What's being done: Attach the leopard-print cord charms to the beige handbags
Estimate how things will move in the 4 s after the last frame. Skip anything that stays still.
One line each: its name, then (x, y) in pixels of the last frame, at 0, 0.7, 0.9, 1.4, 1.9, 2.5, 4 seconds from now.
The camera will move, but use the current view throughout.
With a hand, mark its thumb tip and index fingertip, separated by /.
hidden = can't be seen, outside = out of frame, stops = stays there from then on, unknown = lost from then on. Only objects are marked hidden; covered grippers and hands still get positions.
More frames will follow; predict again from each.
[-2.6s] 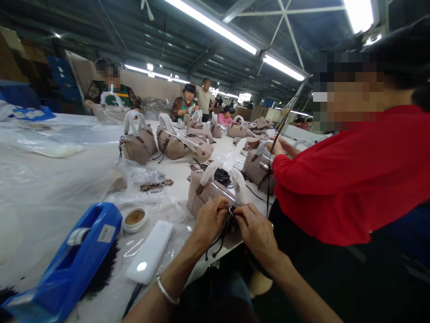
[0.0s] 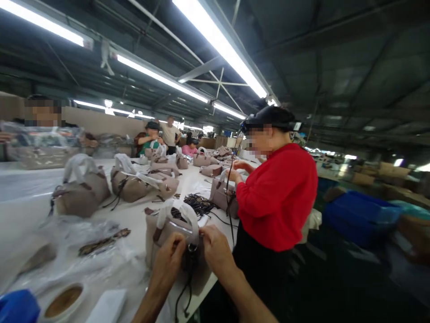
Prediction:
beige handbag with wrapped handles: (175, 240) (172, 242) (172, 245) (173, 249) (173, 249) (169, 250) (167, 253)
left hand: (183, 241)/(182, 248) (189, 240)/(192, 244) (195, 254)/(201, 253) (202, 260)/(205, 264) (203, 257)/(205, 255) (192, 246)/(192, 254) (189, 248)/(188, 258)
right hand: (204, 237)/(193, 236) (202, 240)/(197, 242) (202, 237)/(203, 242) (211, 232)/(212, 237) (220, 229)/(221, 231) (196, 252)/(200, 247) (189, 254)/(202, 253)

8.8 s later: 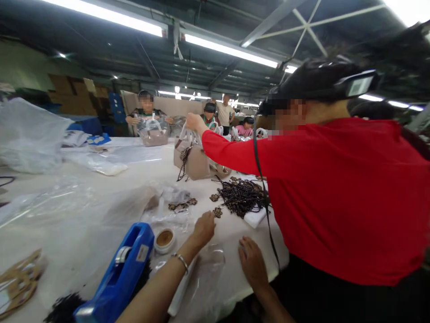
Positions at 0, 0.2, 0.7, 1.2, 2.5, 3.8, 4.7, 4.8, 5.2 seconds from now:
white power bank: (255, 217) (255, 217) (255, 217) (255, 217) (255, 217) (272, 225) (278, 228) stops
left hand: (213, 225)/(215, 217) (217, 217)/(217, 210) (223, 211)/(222, 207) (224, 206)/(228, 206) (217, 215)/(214, 205) (227, 217)/(222, 206) (227, 220)/(230, 216) (230, 234)/(235, 228) (203, 254)/(210, 238)
right hand: (240, 248)/(238, 244) (243, 248)/(239, 246) (244, 249)/(240, 246) (243, 249)/(240, 246) (246, 249)/(240, 247) (276, 238)/(275, 225) (306, 283)/(304, 276) (312, 297)/(310, 291) (333, 315)/(325, 311)

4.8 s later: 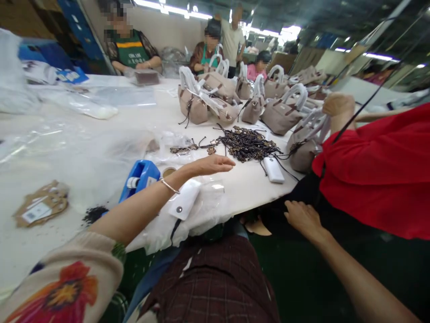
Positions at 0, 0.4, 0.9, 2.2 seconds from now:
beige handbag with wrapped handles: (305, 149) (305, 149) (305, 149) (224, 168)
left hand: (230, 168)/(234, 165) (204, 184)/(210, 173) (190, 188)/(197, 179) (221, 171)/(224, 165)
right hand: (288, 211)/(287, 209) (301, 220)/(295, 218) (276, 206)/(270, 204) (254, 181)/(248, 174)

